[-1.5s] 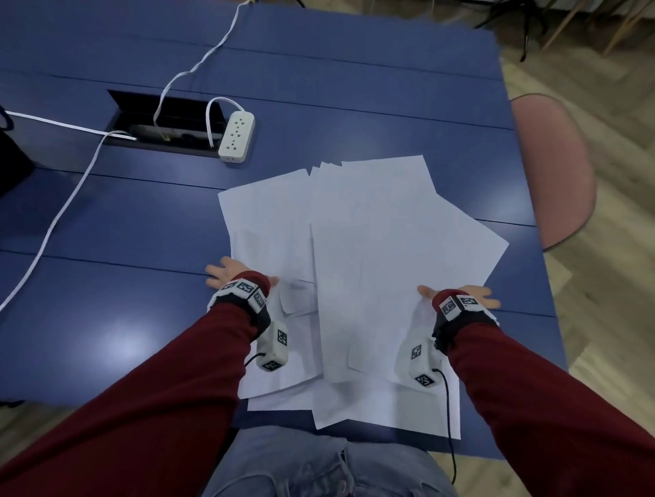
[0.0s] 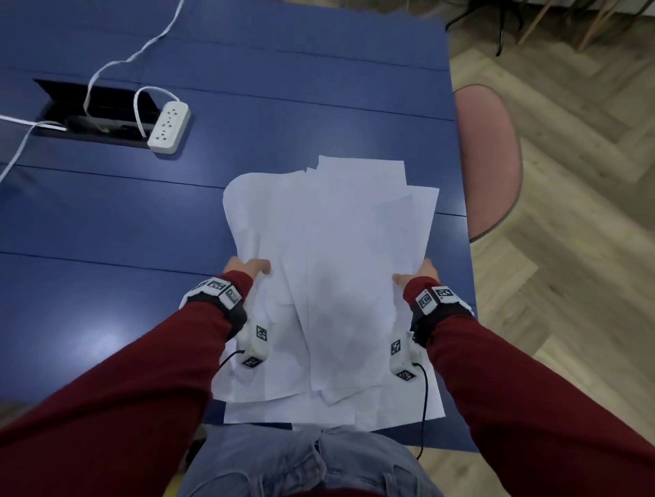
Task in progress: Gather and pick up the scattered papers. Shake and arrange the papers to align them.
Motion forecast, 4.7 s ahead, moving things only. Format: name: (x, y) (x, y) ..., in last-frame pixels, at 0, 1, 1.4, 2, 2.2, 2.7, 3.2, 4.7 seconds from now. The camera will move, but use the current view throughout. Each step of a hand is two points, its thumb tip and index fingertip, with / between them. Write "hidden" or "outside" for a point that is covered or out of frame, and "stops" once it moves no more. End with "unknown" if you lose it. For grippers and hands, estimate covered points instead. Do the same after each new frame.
stack of white papers: (333, 292) (309, 279) (301, 283) (297, 230) (295, 248) (285, 271) (310, 51) (305, 100)
left hand: (273, 267)/(253, 269) (275, 254)/(263, 251) (269, 243)/(248, 246) (245, 228)/(245, 211) (258, 225)/(237, 213) (255, 250)/(241, 243) (242, 125)/(233, 110) (217, 37)/(219, 51)
right hand: (396, 275)/(412, 266) (351, 262)/(386, 263) (345, 273)/(375, 268) (329, 244)/(360, 241) (317, 244)/(352, 253) (315, 262)/(338, 263) (342, 146)/(369, 139) (358, 158)/(372, 145)

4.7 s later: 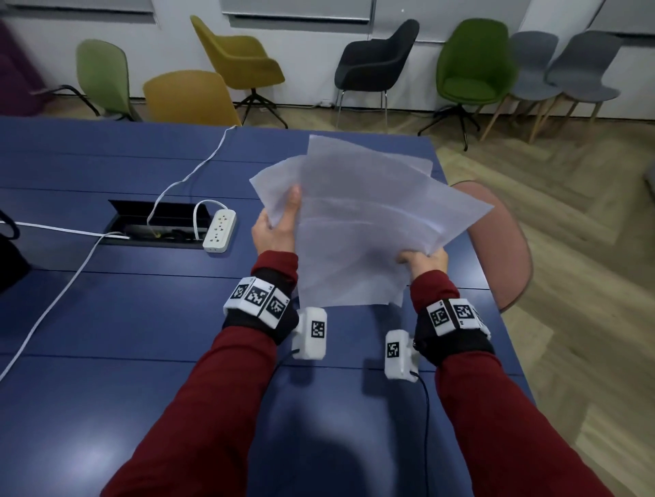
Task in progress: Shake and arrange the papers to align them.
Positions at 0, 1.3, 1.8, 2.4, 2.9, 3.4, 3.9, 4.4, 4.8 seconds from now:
stack of white papers: (358, 220) (387, 190) (367, 245) (358, 248) (346, 273) (347, 271) (347, 242) (347, 267) (352, 266)
left hand: (303, 189)/(299, 195) (318, 145)/(320, 178) (305, 162)/(306, 202) (318, 251)/(311, 233) (305, 216)/(290, 249) (302, 202)/(289, 234) (309, 215)/(300, 209) (318, 245)/(307, 234) (324, 247)/(312, 232)
right hand: (396, 256)/(409, 246) (406, 219)/(407, 220) (382, 265)/(392, 250) (403, 245)/(406, 239) (410, 209)/(403, 228) (385, 222)/(402, 210) (395, 238)/(398, 209) (406, 255)/(410, 254) (426, 240)/(426, 238)

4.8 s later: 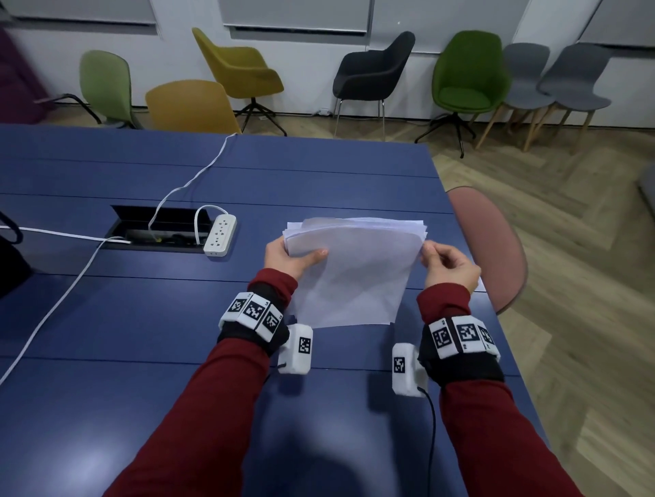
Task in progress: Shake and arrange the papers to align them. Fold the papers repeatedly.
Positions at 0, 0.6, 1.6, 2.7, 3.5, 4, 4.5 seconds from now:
stack of white papers: (353, 272) (358, 273) (353, 291) (336, 240) (340, 288) (338, 302) (334, 301)
left hand: (326, 253)/(315, 239) (322, 226)/(320, 242) (355, 253)/(341, 208) (269, 239)/(265, 228) (282, 291)/(280, 289) (266, 282)/(270, 273) (341, 271)/(345, 275)
right hand: (425, 246)/(425, 244) (411, 221)/(413, 237) (379, 254)/(381, 248) (395, 247)/(397, 254) (388, 285)/(393, 280) (394, 298)/(394, 289) (364, 266)/(366, 264)

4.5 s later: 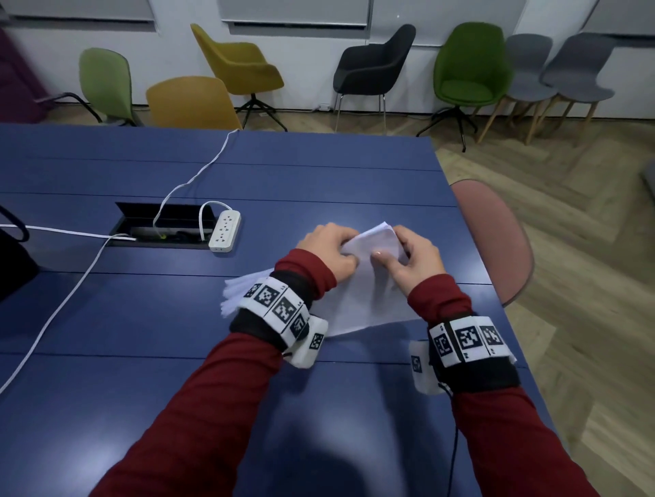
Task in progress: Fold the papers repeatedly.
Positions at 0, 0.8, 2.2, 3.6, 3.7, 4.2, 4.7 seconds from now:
stack of white papers: (346, 289) (357, 275) (361, 268) (361, 274) (368, 270) (365, 237) (353, 306)
left hand: (354, 259)/(357, 263) (322, 266)/(318, 248) (319, 203)/(305, 236) (313, 288)/(307, 282) (295, 295)/(286, 290) (279, 232)/(287, 225) (281, 307)/(293, 292)
right hand: (377, 254)/(378, 252) (405, 253)/(406, 240) (406, 237)/(408, 237) (403, 240)/(412, 244) (424, 243)/(420, 241) (435, 246)/(436, 235) (402, 296)/(411, 290)

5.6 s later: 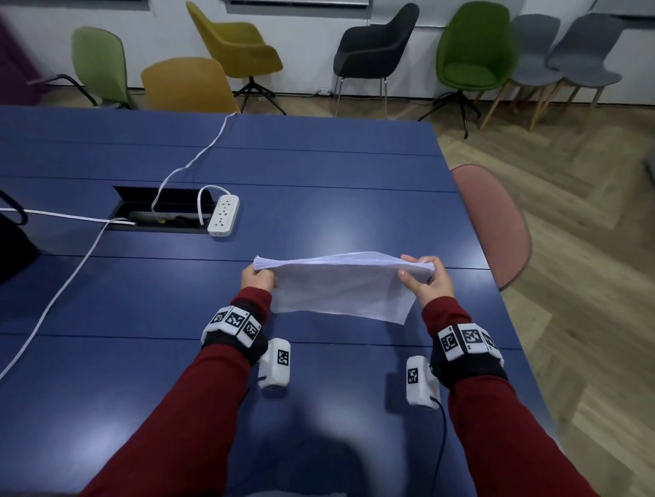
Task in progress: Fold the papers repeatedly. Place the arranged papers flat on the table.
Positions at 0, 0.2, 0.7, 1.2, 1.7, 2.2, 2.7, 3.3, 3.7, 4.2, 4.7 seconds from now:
stack of white papers: (343, 287) (343, 283) (350, 288) (356, 270) (383, 219) (376, 207) (365, 276) (369, 277) (372, 268) (335, 334) (330, 333)
left hand: (266, 280)/(271, 275) (262, 274)/(267, 271) (269, 265)/(274, 266) (304, 236)/(312, 233) (296, 235)/(307, 197) (339, 211)/(337, 203) (345, 281)/(335, 270) (351, 265)/(344, 259) (319, 301)/(326, 293) (297, 345)/(297, 343) (280, 341)/(283, 341)
right hand: (398, 275)/(417, 267) (397, 269)/(416, 247) (407, 270)/(417, 261) (381, 253)/(383, 248) (429, 223)/(433, 210) (420, 213)/(423, 204) (389, 283)/(395, 271) (399, 263)/(411, 258) (407, 240)/(413, 238) (381, 335)/(381, 326) (363, 340)/(369, 337)

